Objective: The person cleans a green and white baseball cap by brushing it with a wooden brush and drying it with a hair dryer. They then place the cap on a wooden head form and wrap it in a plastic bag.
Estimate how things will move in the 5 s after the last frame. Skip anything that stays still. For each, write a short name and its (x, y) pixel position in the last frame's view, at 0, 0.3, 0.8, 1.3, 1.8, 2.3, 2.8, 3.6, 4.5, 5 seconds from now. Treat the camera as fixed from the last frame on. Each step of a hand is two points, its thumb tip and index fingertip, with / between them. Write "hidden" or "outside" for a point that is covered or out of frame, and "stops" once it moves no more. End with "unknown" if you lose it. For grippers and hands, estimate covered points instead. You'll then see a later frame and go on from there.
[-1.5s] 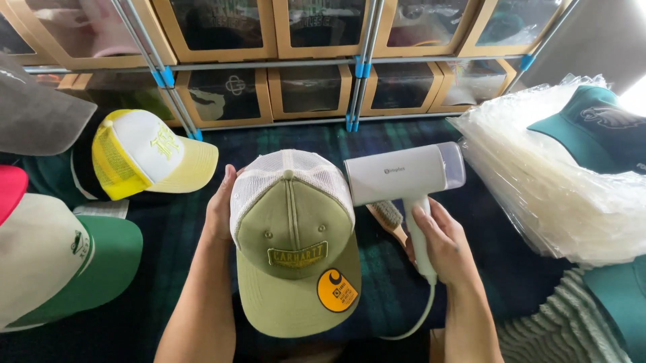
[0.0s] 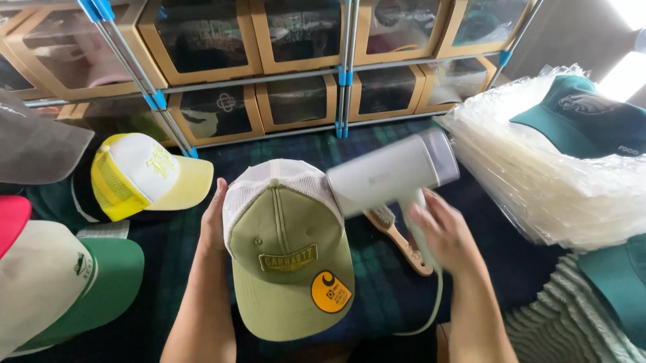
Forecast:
white handheld steamer (hair dryer): (396, 176) (352, 147) (341, 124) (337, 127) (335, 136) (334, 130) (388, 154) (280, 113) (386, 161) (402, 184)
left hand: (222, 177)/(249, 181) (220, 172)/(255, 173) (221, 179)/(256, 170) (225, 179)/(261, 174) (222, 177)/(258, 167) (224, 176)/(257, 168) (222, 181)/(255, 182) (221, 184)/(259, 177) (222, 179)/(259, 173) (222, 177)/(256, 171)
right hand: (408, 206)/(409, 190) (375, 159)/(370, 162) (368, 153)/(365, 135) (370, 149)/(364, 128) (358, 138)/(365, 149) (362, 136)/(362, 146) (417, 186)/(409, 171) (313, 138)/(311, 107) (407, 207)/(405, 185) (418, 218)/(420, 219)

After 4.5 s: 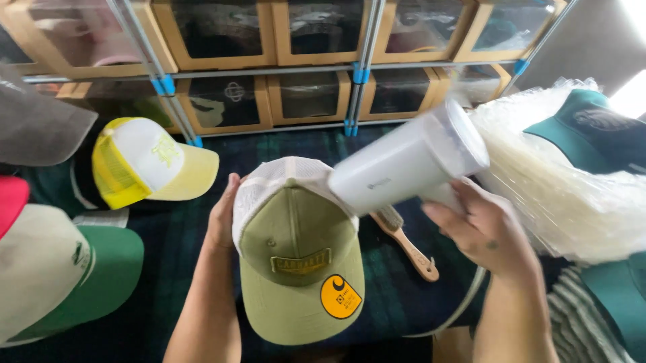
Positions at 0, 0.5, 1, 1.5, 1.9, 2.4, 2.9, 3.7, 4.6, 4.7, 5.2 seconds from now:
white handheld steamer (hair dryer): (412, 163) (422, 187) (363, 150) (366, 112) (379, 161) (450, 257) (406, 267) (415, 289) (410, 256) (420, 277) (348, 181)
left hand: (239, 170)/(277, 165) (241, 168)/(274, 163) (241, 169)/(275, 164) (238, 174)/(272, 168) (241, 171)/(277, 173) (239, 288)/(238, 265) (276, 315)/(283, 297) (276, 319)/(286, 302) (276, 316)/(286, 299) (276, 318)/(286, 303) (276, 316)/(291, 301)
right hand: (431, 212)/(429, 190) (436, 223)/(438, 224) (387, 160)/(383, 168) (398, 125)/(390, 122) (396, 175)/(393, 181) (437, 305)/(439, 286) (390, 324)/(400, 315) (404, 340)/(408, 324) (409, 320)/(416, 284) (415, 329)/(416, 321) (359, 252)/(365, 204)

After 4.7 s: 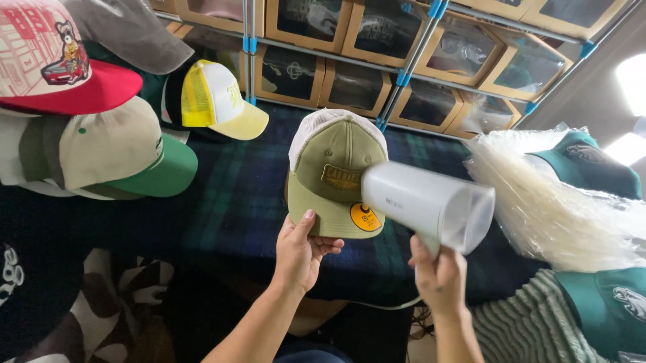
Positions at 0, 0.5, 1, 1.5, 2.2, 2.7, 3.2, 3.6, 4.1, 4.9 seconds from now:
white handheld steamer (hair dryer): (427, 207) (405, 92) (289, 149) (306, 212) (371, 222) (325, 218) (285, 161) (306, 100) (364, 91) (317, 99)
left hand: (311, 211)/(317, 209) (313, 208)/(320, 209) (319, 190)/(321, 167) (296, 238)/(284, 208) (331, 231)/(334, 215) (290, 238)/(290, 210) (298, 167)/(281, 168) (316, 140)/(283, 137) (339, 121)/(318, 122) (319, 142)/(297, 126)
right hand: (417, 242)/(416, 246) (402, 138)/(407, 122) (309, 232)/(321, 186) (357, 122)/(347, 110) (353, 124)/(347, 109) (352, 122)/(348, 108) (363, 115)/(357, 104) (368, 113)/(359, 107) (379, 117)/(367, 111) (380, 118)/(367, 109)

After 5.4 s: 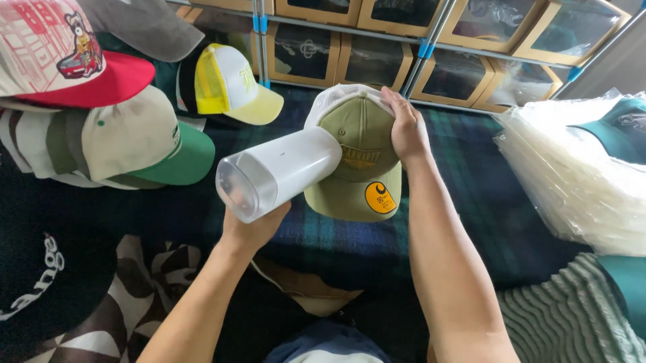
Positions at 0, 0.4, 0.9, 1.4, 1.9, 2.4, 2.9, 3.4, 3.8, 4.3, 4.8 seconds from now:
white handheld steamer (hair dryer): (280, 174) (352, 66) (304, 104) (383, 205) (362, 146) (279, 167) (263, 87) (263, 87) (259, 89) (361, 24) (270, 61)
left hand: (324, 174)/(298, 160) (349, 111)/(324, 96) (310, 153)/(281, 142) (343, 212)/(342, 202) (355, 188)/(335, 160) (287, 164)/(270, 159) (264, 115)/(257, 117) (265, 111)/(259, 118) (258, 118)/(252, 124) (345, 44)/(331, 34) (262, 88)/(252, 82)
right hand: (394, 99)/(380, 86) (389, 98)/(374, 91) (395, 99)/(381, 89) (384, 95)/(372, 88) (384, 99)/(372, 89) (386, 92)/(378, 84) (370, 85)/(370, 84) (365, 80)/(361, 80) (374, 84)/(370, 79) (370, 93)/(376, 82) (368, 100)/(374, 86)

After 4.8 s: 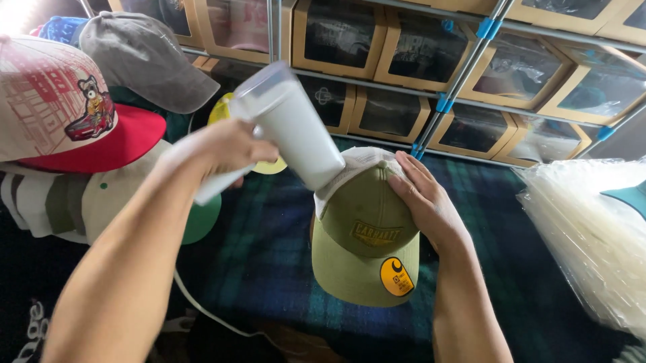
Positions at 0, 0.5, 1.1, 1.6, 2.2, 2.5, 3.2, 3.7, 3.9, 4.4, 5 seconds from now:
white handheld steamer (hair dryer): (287, 128) (284, 133) (269, 171) (289, 314) (489, 267) (473, 285) (287, 236) (293, 251) (333, 260) (471, 259) (361, 258)
left hand: (276, 158)/(267, 147) (280, 163)/(273, 166) (266, 192)/(255, 202) (265, 308)/(277, 289) (332, 293)/(333, 267) (333, 280)/(338, 258) (290, 286)/(345, 253) (287, 284)/(343, 251) (283, 282)/(345, 252) (322, 273)/(332, 249) (296, 272)/(341, 246)
right hand: (390, 178)/(395, 157) (391, 175)/(395, 155) (391, 172)/(397, 155) outside/(325, 353) (498, 316)/(494, 302) (477, 329)/(483, 331) (313, 275)/(342, 256) (326, 292)/(351, 266) (365, 317)/(381, 277) (486, 302)/(480, 267) (379, 313)/(392, 275)

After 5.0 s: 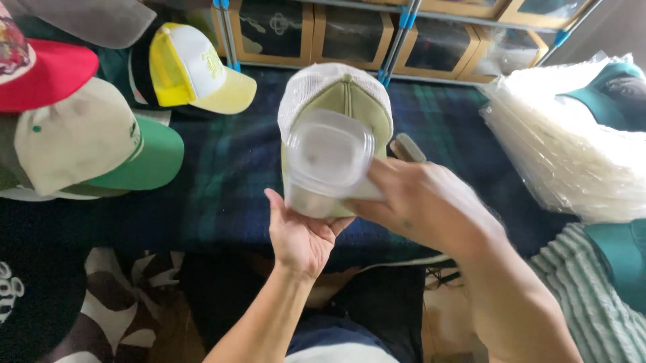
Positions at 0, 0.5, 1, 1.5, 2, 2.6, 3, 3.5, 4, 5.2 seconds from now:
white handheld steamer (hair dryer): (327, 163) (340, 162) (437, 158) (250, 139) (450, 170) (427, 129) (445, 130) (471, 107) (439, 49) (415, 61)
left hand: (267, 191)/(310, 165) (262, 192)/(303, 164) (285, 190)/(305, 168) (254, 193)/(302, 171) (292, 190)/(295, 176) (316, 70)/(319, 60) (335, 104)/(322, 72) (341, 97)/(305, 79) (333, 59)/(344, 61) (299, 54)/(322, 73)
right hand: (349, 209)/(359, 177) (364, 206)/(371, 177) (445, 197)/(446, 182) (288, 179)/(297, 147) (444, 211)/(459, 190) (424, 167)/(434, 149) (445, 149)/(435, 161) (459, 136)/(457, 151) (437, 81)/(443, 97) (423, 76)/(422, 92)

